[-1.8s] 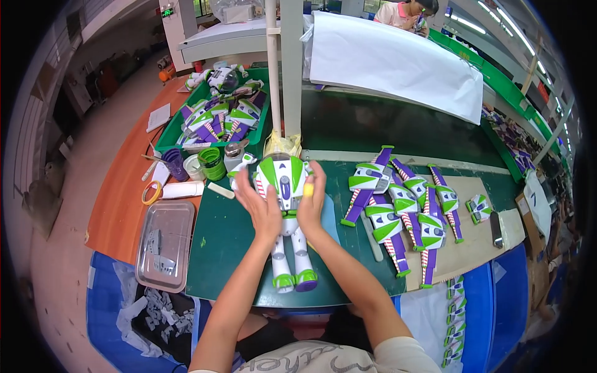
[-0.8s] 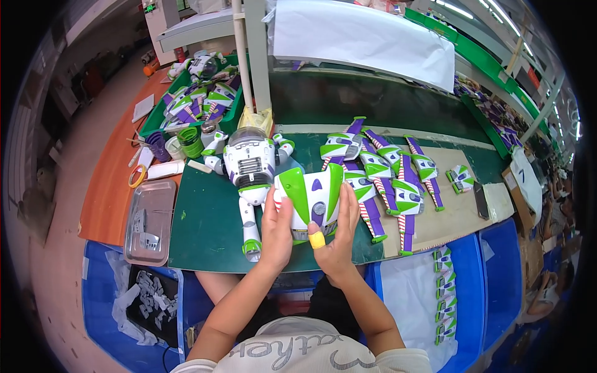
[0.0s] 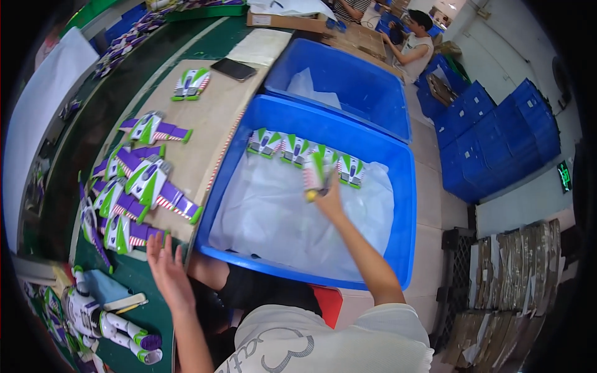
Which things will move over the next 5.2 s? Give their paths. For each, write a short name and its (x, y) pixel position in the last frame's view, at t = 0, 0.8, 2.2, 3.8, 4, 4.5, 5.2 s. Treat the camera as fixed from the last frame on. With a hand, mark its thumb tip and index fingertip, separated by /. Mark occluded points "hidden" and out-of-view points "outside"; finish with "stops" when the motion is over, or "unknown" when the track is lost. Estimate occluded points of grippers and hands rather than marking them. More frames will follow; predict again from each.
white, green and purple toy wing pack: (317, 172) (370, 177) stops
white, green and purple toy wing pack: (149, 181) (147, 183) (112, 298) (108, 282) (115, 266) stops
left hand: (157, 254)/(149, 238) (161, 218)/(161, 213) (96, 360)/(114, 362) (143, 320)/(146, 310) (149, 308)/(151, 299) (152, 295)/(155, 293) (153, 299)/(152, 294)
right hand: (301, 195)/(321, 169) (333, 168)/(341, 157) (98, 251)/(90, 237) (101, 282)/(96, 264) (110, 266)/(105, 252) (168, 220)/(173, 225) (240, 301)/(226, 283)

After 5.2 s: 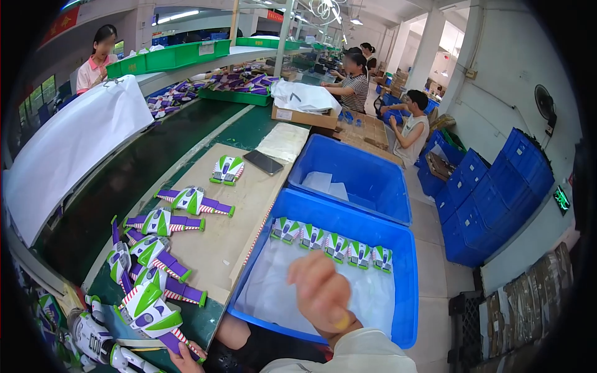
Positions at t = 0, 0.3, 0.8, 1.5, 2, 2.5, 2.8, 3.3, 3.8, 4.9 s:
right hand: (324, 314)/(308, 310) outside outside unknown

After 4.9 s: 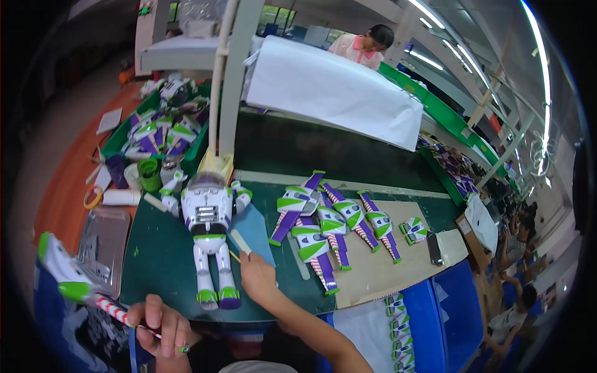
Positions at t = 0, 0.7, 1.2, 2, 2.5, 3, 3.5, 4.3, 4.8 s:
white, green and purple toy wing pack: (70, 272) hidden hidden (240, 234) (221, 234) (214, 238) stops
yellow-handled craft knife: (235, 256) (262, 270) (284, 278) (255, 298) (249, 297) (247, 297) stops
right hand: (248, 270)/(245, 256) (274, 284)/(269, 271) (288, 290)/(287, 277) (273, 317)/(259, 289) (269, 325)/(255, 293) (266, 328)/(253, 295) (266, 327)/(252, 293) (263, 323)/(249, 294) (261, 324)/(250, 293)

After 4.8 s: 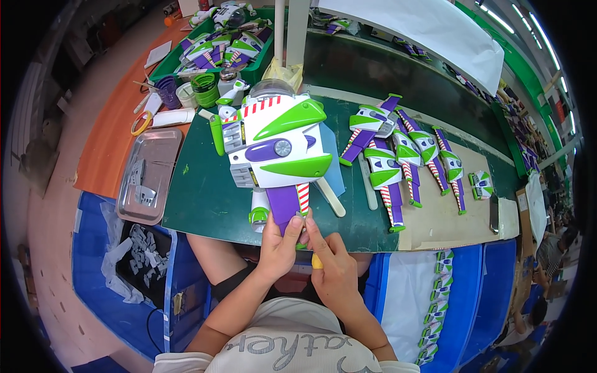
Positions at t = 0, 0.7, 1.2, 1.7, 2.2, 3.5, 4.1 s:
white, green and purple toy wing pack: (275, 145) (289, 146) (281, 144) (263, 136) (269, 130) (321, 133) (278, 167)
yellow-handled craft knife: (304, 223) (348, 198) (365, 213) stops
long pale sanding file: (330, 197) (330, 197) (336, 178) (340, 166) (344, 146) hidden (338, 177)
light blue cloth: (331, 163) (331, 163) (328, 150) (325, 162) (326, 201) stops
left hand: (300, 218)/(303, 207) (289, 203)/(302, 214) (269, 199)/(287, 209) (276, 203)/(275, 198) (286, 200)/(284, 188) (275, 184)/(305, 201) (228, 161)/(256, 153)
right hand: (316, 259)/(312, 219) (350, 217)/(351, 188) (321, 182)/(322, 163) (343, 163)/(341, 154) (342, 165)/(348, 141) (350, 174)/(355, 145) (286, 177)/(306, 138)

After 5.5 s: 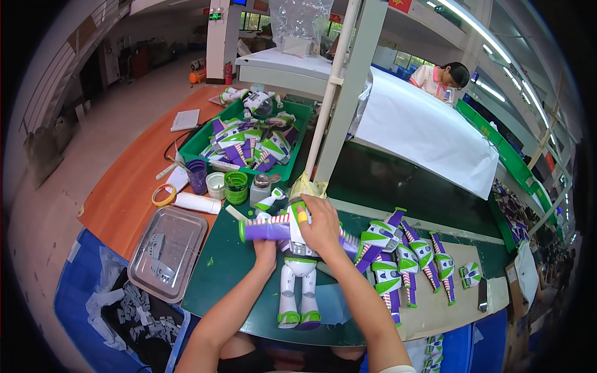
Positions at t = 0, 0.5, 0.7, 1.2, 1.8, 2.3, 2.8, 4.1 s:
white, green and purple toy wing pack: (303, 228) (303, 228) (305, 226) (316, 230) (299, 225) (323, 240) (340, 251) (336, 266)
left hand: (277, 227)/(274, 220) (215, 195)/(231, 193) (267, 215)/(275, 204) (295, 231)/(301, 221) (288, 240)/(271, 221) (317, 261)/(294, 230) (342, 273)/(313, 237) (335, 289)/(315, 242)
right hand: (303, 211)/(306, 197) (303, 210)/(307, 200) (302, 211)/(306, 201) (357, 209)/(349, 207) (320, 235)/(321, 226) (339, 273)/(360, 245) (359, 258)/(365, 245) (334, 278)/(365, 258)

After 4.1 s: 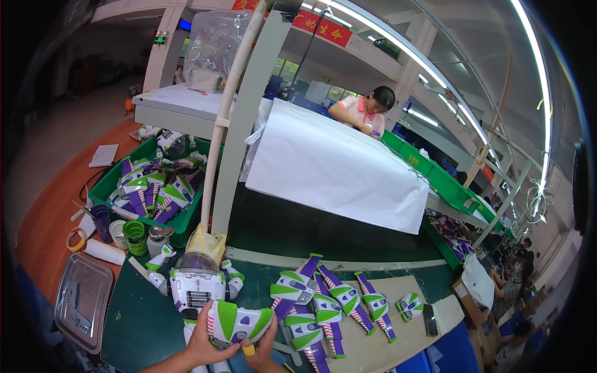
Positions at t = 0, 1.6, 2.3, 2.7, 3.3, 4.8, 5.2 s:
white, green and purple toy wing pack: (239, 325) (231, 317) outside outside outside hidden hidden
left hand: (241, 349)/(211, 302) (227, 343)/(199, 299) (201, 315)/(197, 290) (193, 305)/(189, 284) (203, 313)/(196, 290) (216, 318)/(213, 305) (213, 317)/(212, 305)
right hand: (239, 338)/(273, 314) (242, 331)/(265, 304) outside outside outside unknown

